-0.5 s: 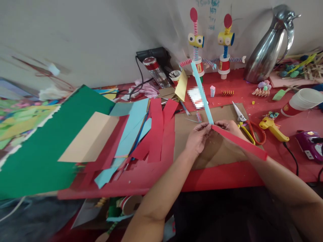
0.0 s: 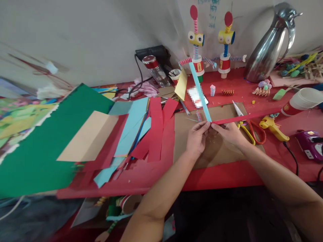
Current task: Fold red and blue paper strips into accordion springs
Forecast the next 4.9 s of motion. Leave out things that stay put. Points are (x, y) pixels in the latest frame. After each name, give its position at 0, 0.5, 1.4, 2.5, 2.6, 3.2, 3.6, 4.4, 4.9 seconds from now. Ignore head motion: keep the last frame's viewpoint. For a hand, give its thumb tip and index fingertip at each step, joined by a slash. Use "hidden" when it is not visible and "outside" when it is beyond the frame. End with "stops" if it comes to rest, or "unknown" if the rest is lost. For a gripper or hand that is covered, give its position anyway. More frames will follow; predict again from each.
right hand: (210, 124)/(209, 128) (210, 124)/(213, 127) (228, 110)/(225, 114) (212, 124)/(212, 124) (212, 124)/(212, 125) (211, 124)/(212, 127) (209, 127)/(207, 127) (210, 125)/(210, 125) (218, 113)/(214, 121)

